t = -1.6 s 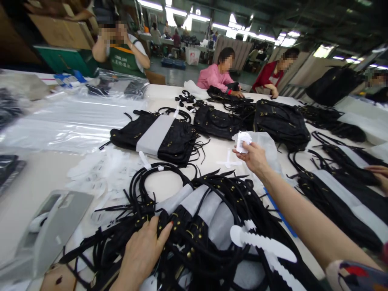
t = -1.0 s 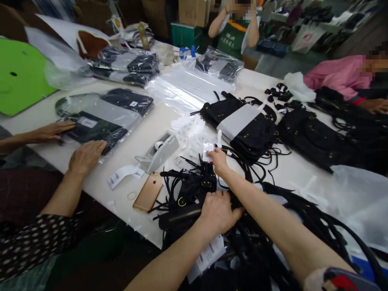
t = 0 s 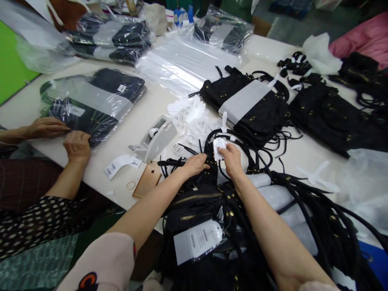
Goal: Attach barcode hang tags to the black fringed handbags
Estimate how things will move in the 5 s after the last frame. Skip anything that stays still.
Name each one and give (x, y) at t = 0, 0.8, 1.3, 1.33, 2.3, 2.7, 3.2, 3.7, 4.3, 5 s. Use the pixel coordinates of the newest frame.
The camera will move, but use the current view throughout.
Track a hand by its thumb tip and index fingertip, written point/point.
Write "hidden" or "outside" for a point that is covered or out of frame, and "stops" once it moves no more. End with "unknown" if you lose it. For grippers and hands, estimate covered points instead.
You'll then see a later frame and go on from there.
white barcode hang tag in clear sleeve: (219, 149) (218, 158) (220, 156) (220, 156) hidden hidden hidden hidden hidden hidden
left hand: (208, 168)/(206, 162) (207, 161)/(210, 157) (192, 150)/(192, 151) (192, 149)/(191, 150) (209, 148)/(211, 150) (203, 165)/(206, 165) (203, 168)/(206, 164) (203, 169)/(207, 164) (203, 168)/(205, 167) (204, 167)/(206, 167)
right hand: (219, 148)/(219, 149) (218, 158)/(217, 156) (221, 157)/(218, 155) (221, 157)/(218, 154) (212, 154)/(210, 152) (212, 159)/(214, 162) (210, 165)/(212, 166) stops

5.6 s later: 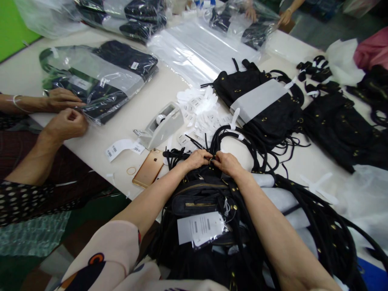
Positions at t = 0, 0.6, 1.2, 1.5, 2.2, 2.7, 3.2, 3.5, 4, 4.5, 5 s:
white barcode hang tag in clear sleeve: hidden hidden hidden hidden hidden (219, 162) (208, 162) (206, 153) (205, 151) stops
left hand: (209, 163)/(213, 161) (208, 159)/(211, 160) (205, 151)/(205, 150) (206, 152)/(206, 151) (205, 148)/(203, 147) (206, 151)/(203, 150) (199, 144)/(197, 144) (198, 145)/(196, 145) (197, 145)/(198, 143) (205, 146)/(204, 140) (206, 150)/(210, 141)
right hand: (214, 161)/(215, 160) (215, 162)/(216, 160) (220, 157)/(217, 156) (222, 157)/(220, 156) (221, 155)/(218, 150) (216, 158)/(215, 153) (214, 162)/(214, 158) (211, 157)/(215, 157) (212, 154)/(209, 154) (210, 152)/(209, 149) (211, 153)/(208, 153)

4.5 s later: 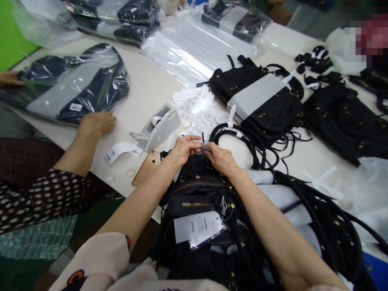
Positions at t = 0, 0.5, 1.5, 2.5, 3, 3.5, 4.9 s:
white barcode hang tag in clear sleeve: (204, 149) (204, 149) (214, 135) (222, 143) (221, 146) (221, 146) (230, 150)
left hand: (201, 146)/(200, 139) (203, 150)/(206, 140) (208, 134)/(218, 118) (204, 126)/(204, 128) (218, 117)/(214, 120) (209, 112)/(206, 112) (204, 134)/(202, 132)
right hand: (207, 151)/(206, 148) (208, 152)/(205, 153) (212, 146)/(216, 137) (221, 144)/(220, 138) (220, 145)/(216, 139) (219, 145)/(216, 140) (253, 130)/(247, 128)

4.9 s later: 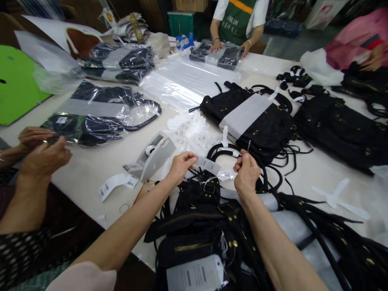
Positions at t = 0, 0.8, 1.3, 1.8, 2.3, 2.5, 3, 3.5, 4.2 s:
grey-white barcode hang tag with string: (207, 165) (221, 176) (225, 176) (221, 179) (222, 183) (222, 184) (220, 180) (214, 180) (212, 178)
left hand: (198, 161)/(195, 159) (201, 190)/(206, 187) (202, 190)/(204, 189) (188, 188)/(188, 188) (188, 183)/(187, 183) (186, 183)/(186, 182) (185, 182)/(184, 182) (190, 176)/(189, 177) (205, 178)/(206, 172)
right hand: (246, 153)/(240, 151) (219, 188)/(218, 191) (209, 188)/(211, 190) (229, 184)/(221, 181) (227, 180)/(219, 177) (223, 182)/(218, 177) (222, 187)/(217, 183) (216, 177)/(215, 179) (212, 177)/(208, 177)

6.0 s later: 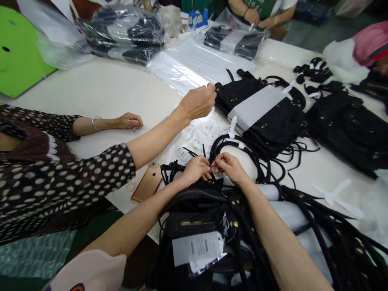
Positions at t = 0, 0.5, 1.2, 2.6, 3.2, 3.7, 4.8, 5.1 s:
grey-white barcode hang tag with string: (216, 172) (218, 174) hidden (215, 171) (221, 166) (221, 166) (212, 172) (204, 167)
right hand: (214, 159)/(216, 162) (213, 165)/(214, 165) (212, 167)/(214, 169) (214, 180)/(210, 162) (220, 169)/(219, 163) (220, 171)/(217, 162) (211, 164)/(211, 163) (216, 157)/(211, 157)

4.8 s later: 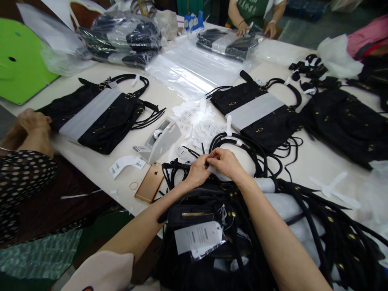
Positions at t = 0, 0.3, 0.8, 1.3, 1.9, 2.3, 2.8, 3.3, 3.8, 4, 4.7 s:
white barcode hang tag in clear sleeve: (217, 173) (217, 170) (221, 168) (212, 207) stops
grey-white barcode hang tag with string: (211, 168) (203, 164) (210, 176) (215, 193) hidden hidden hidden hidden (204, 199) stops
black fringed handbag: (201, 199) (201, 199) (202, 198) (201, 203) (208, 208) (206, 212) (202, 206) (203, 209) (214, 238) (209, 240) (205, 225)
left hand: (213, 169)/(214, 159) (210, 165)/(211, 166) (212, 186)/(214, 184) (216, 195)/(221, 189) (213, 197)/(225, 189) (207, 199)/(219, 191) (195, 167)/(210, 169) (228, 179)/(219, 177) (240, 217)/(237, 216) (235, 216)/(234, 213) (196, 145)/(199, 144)
right hand: (209, 160)/(210, 160) (213, 153)/(209, 154) (222, 160)/(210, 155) (217, 160)/(213, 160) (232, 177)/(233, 175) (240, 199)/(234, 200) (238, 203)/(231, 201) (243, 214)/(234, 206) (217, 166)/(216, 167) unknown

